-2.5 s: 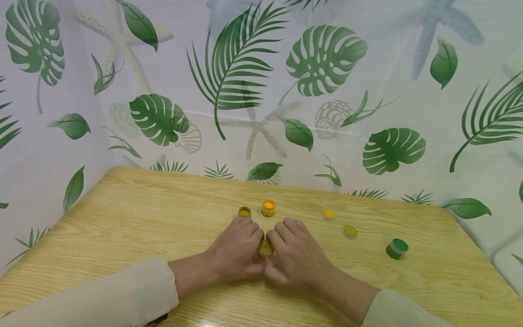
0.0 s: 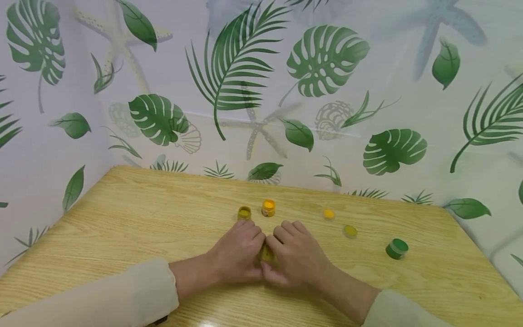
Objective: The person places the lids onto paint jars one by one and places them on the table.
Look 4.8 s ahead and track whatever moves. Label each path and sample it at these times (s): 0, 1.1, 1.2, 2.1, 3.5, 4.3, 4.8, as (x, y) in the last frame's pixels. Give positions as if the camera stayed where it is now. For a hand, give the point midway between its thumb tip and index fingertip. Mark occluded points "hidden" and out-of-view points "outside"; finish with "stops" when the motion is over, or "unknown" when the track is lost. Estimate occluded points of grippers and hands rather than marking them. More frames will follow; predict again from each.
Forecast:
mustard yellow paint jar with lid: (267, 254) (269, 258) (268, 257) (268, 258) (277, 260) (334, 258) (368, 257)
left hand: (273, 251) (274, 256) (274, 255) (273, 255) (266, 250) (241, 240) (234, 237)
right hand: (275, 248) (277, 251) (275, 249) (277, 252) (287, 251) (334, 249) (364, 247)

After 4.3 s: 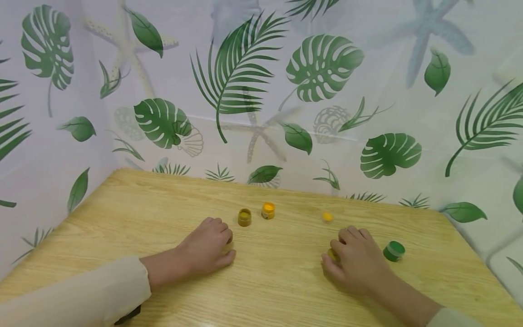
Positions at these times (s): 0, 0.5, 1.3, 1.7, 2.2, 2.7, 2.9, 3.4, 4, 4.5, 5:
mustard yellow paint jar with lid: (333, 256) (365, 256) (390, 246) hidden hidden hidden hidden (390, 244) stops
olive yellow paint jar: (244, 217) (244, 217) (244, 217) (244, 217) (245, 218) (241, 224) (240, 231) (241, 244) (268, 256) stops
olive yellow lid: (348, 234) (348, 234) (348, 234) (348, 234) (348, 234) (348, 234) (346, 236) (325, 248) (295, 254) (273, 253) (271, 255)
left hand: (241, 241) (235, 237) (242, 226) (249, 219) (252, 217) (250, 223) (248, 230) (250, 241) (273, 252) stops
right hand: (333, 249) (362, 248) (385, 238) (372, 227) (350, 229) (350, 230) (348, 233) (327, 244) (301, 248) (283, 250) (280, 250)

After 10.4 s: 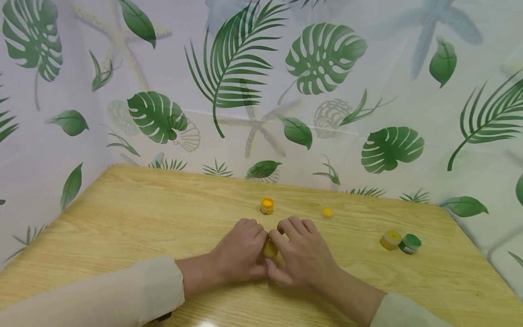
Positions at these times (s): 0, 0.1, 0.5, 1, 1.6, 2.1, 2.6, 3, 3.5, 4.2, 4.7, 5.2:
left hand: (277, 250) (277, 247) (278, 249) (279, 257) (277, 251) (278, 251) (276, 252) (275, 249) (272, 238) (270, 211) (272, 210) (269, 215)
right hand: (279, 242) (280, 242) (281, 245) (282, 247) (280, 245) (280, 245) (279, 247) (291, 244) (324, 239) (359, 231) (352, 212) (332, 208)

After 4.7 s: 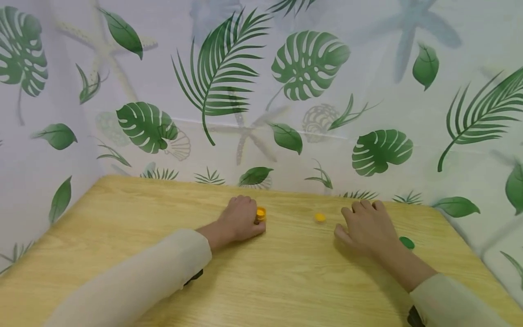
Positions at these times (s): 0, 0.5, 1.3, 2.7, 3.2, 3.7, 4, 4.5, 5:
orange paint jar: (260, 215) (257, 221) (261, 254) (262, 255) stops
orange lid: (320, 218) (320, 217) (313, 219) (269, 251) (265, 252) stops
left hand: (265, 216) (262, 221) (266, 250) (266, 252) stops
right hand: (345, 216) (325, 212) (316, 216) (280, 245) (275, 246) stops

